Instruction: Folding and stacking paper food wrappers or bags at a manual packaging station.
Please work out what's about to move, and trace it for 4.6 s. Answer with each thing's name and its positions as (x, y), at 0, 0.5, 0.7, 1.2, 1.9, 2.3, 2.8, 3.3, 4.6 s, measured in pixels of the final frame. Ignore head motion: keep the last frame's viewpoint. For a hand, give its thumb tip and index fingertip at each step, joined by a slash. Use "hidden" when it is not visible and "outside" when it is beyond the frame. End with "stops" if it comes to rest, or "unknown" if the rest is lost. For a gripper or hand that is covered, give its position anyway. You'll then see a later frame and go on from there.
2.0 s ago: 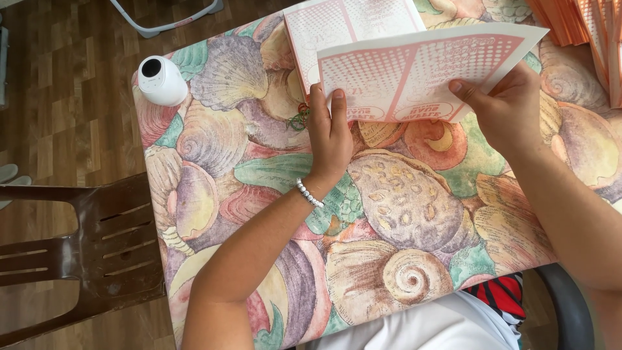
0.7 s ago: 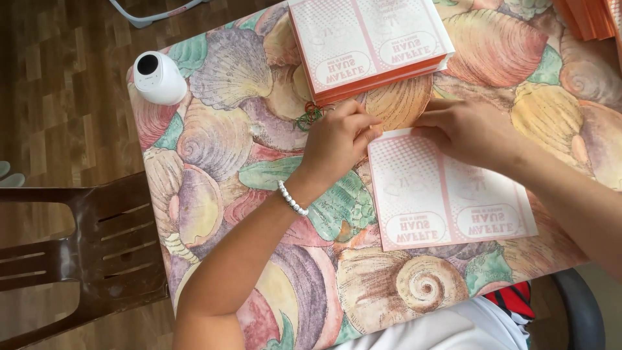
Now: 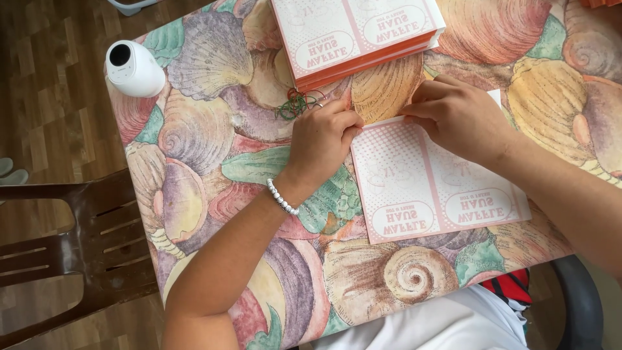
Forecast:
left hand: (358, 130)/(359, 128) (355, 127)/(361, 125) (359, 130)/(369, 123) (373, 130)/(354, 144) (352, 134)/(347, 140) (375, 153)/(384, 127) (380, 151)/(409, 121) (394, 155)/(404, 126) (373, 147)/(388, 125)
right hand: (406, 117)/(407, 113) (425, 119)/(404, 118) (426, 125)/(400, 121) (423, 130)/(404, 123) (423, 131)/(389, 125) (441, 126)/(430, 126) (438, 126)/(433, 123) (466, 119)/(458, 118) (479, 124)/(461, 117)

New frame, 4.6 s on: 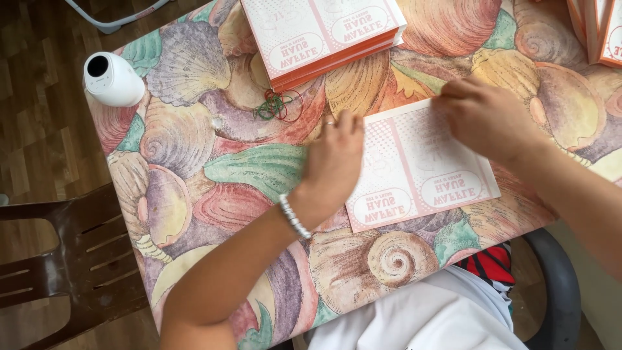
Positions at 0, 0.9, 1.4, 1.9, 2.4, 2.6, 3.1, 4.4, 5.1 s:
orange and white Waffle Haus paper wrapper: (405, 160) (407, 157) (470, 64) (450, 67) (437, 110) (423, 158) (405, 168) stops
left hand: (350, 141)/(362, 119) (411, 135)/(400, 98) (402, 80)/(399, 64) (383, 92)/(382, 98) (391, 130)/(379, 136) (316, 125)/(313, 109) (342, 156)/(334, 129) stops
right hand: (445, 112)/(429, 107) (451, 92)/(442, 99) (563, 78)/outside (470, 44)/outside (370, 20)/(375, 30) (349, 79)/(349, 82) (338, 117)/(335, 112) (362, 128)/(369, 131) (362, 129)/(361, 131)

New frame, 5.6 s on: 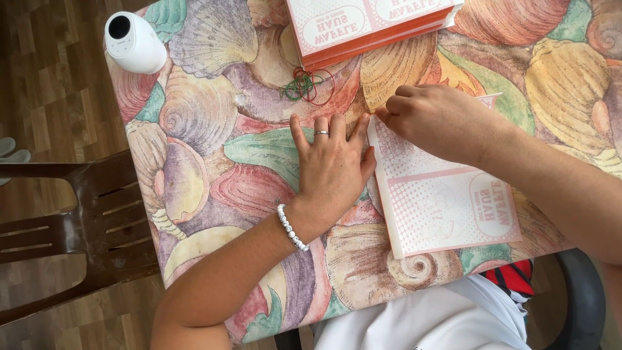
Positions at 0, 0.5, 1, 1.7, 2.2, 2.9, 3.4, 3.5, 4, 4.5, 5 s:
orange and white Waffle Haus paper wrapper: (444, 175) (444, 173) (446, 175) (447, 174) (448, 174) (446, 173) (446, 174) (446, 173) (444, 144) (473, 69) (470, 110)
left hand: (370, 152)/(365, 117) (370, 152)/(376, 109) (368, 146)/(388, 111) (376, 146)/(394, 111) (381, 144)/(395, 110) (383, 137)/(410, 110) (387, 137)/(406, 109) (384, 130)/(398, 115) (403, 100)/(392, 94) (395, 94)/(400, 79) (383, 82)/(386, 76)
right hand: (402, 121)/(396, 123) (401, 120)/(399, 123) (467, 107)/(440, 104) (475, 116)/(459, 111) (478, 116)/(444, 105) (479, 115)/(452, 107) (446, 115)/(428, 117) (463, 107)/(451, 114) (523, 100)/(501, 22) (501, 66)/(512, 40) (512, 79)/(510, 65)

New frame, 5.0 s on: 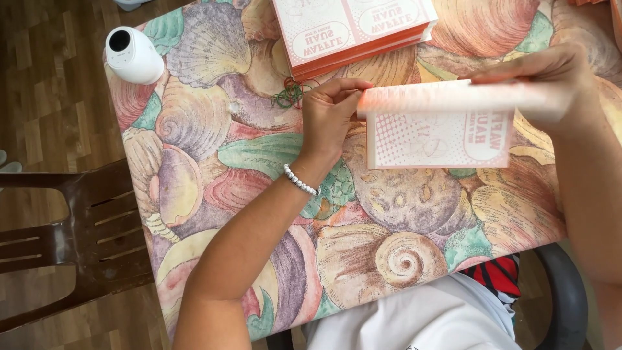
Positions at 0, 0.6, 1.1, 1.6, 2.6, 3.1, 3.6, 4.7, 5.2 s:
orange and white Waffle Haus paper wrapper: (447, 117) (396, 104) (435, 110) (442, 113) (412, 126) (400, 139) (420, 117) (419, 134) (425, 125)
left hand: (367, 92)/(370, 86) (371, 73)/(376, 59) (414, 120)/(387, 65) (403, 103)/(400, 86) (394, 102)/(395, 94) (385, 92)/(382, 88) (380, 85)/(377, 81) (370, 103)/(369, 94) (365, 112)/(362, 107)
right hand: (484, 89)/(481, 76) (502, 127)/(486, 24) (425, 104)/(437, 57) (432, 104)/(454, 70) (433, 148)/(434, 124) (446, 139)/(450, 121) (486, 89)/(500, 62) (397, 107)/(414, 75) (380, 133)/(390, 138)

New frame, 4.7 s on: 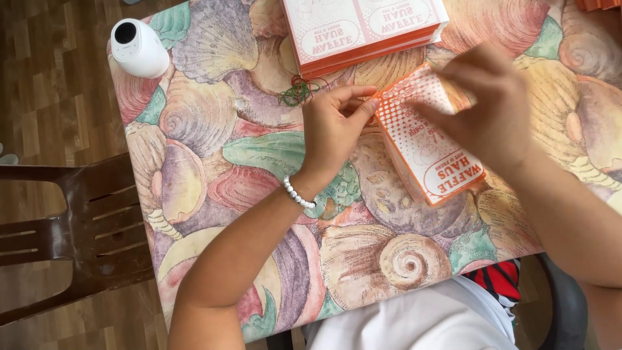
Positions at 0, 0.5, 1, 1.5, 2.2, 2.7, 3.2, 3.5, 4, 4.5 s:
orange and white Waffle Haus paper wrapper: (428, 134) (433, 125) (443, 126) (442, 128) (441, 128) (442, 127) (441, 127) stops
left hand: (379, 102)/(378, 92) (373, 110)/(370, 106) (385, 138)/(403, 114) (399, 147)/(405, 111) (397, 157)/(404, 113) (397, 156)/(404, 111) (397, 159)/(405, 113) (396, 159)/(408, 113) (398, 160)/(406, 113) (388, 148)/(406, 109)
right hand: (406, 107)/(425, 74) (387, 133)/(398, 137) (407, 170)/(408, 165) (427, 164)/(414, 159) (468, 167)/(462, 157) (476, 171)/(470, 157) (465, 156)/(467, 154) (410, 110)/(412, 110) (499, 105)/(504, 114) (481, 168)/(465, 159)

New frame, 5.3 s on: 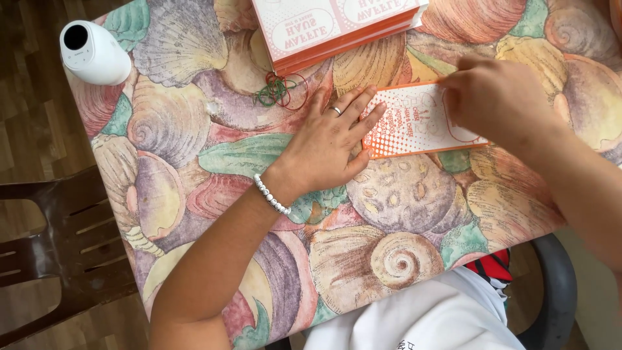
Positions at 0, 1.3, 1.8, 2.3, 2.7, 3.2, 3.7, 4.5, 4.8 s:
orange and white Waffle Haus paper wrapper: (333, 7) (333, 7) outside outside outside outside stops
left hand: (372, 149)/(384, 106) (293, 57)/(299, 36) (293, 38)/(290, 36) (298, 56)/(269, 38) (288, 36)/(288, 36) (289, 31)/(245, 6) (290, 32)/(288, 27) (316, 58)/(300, 36) (308, 48)/(312, 42)
right hand: (448, 84)/(436, 98) outside (314, 33)/(312, 36) (324, 8)/outside (317, 33)/(305, 26) (316, 6)/(322, 18) (315, 17)/(318, 21) (324, 13)/outside (319, 29)/outside

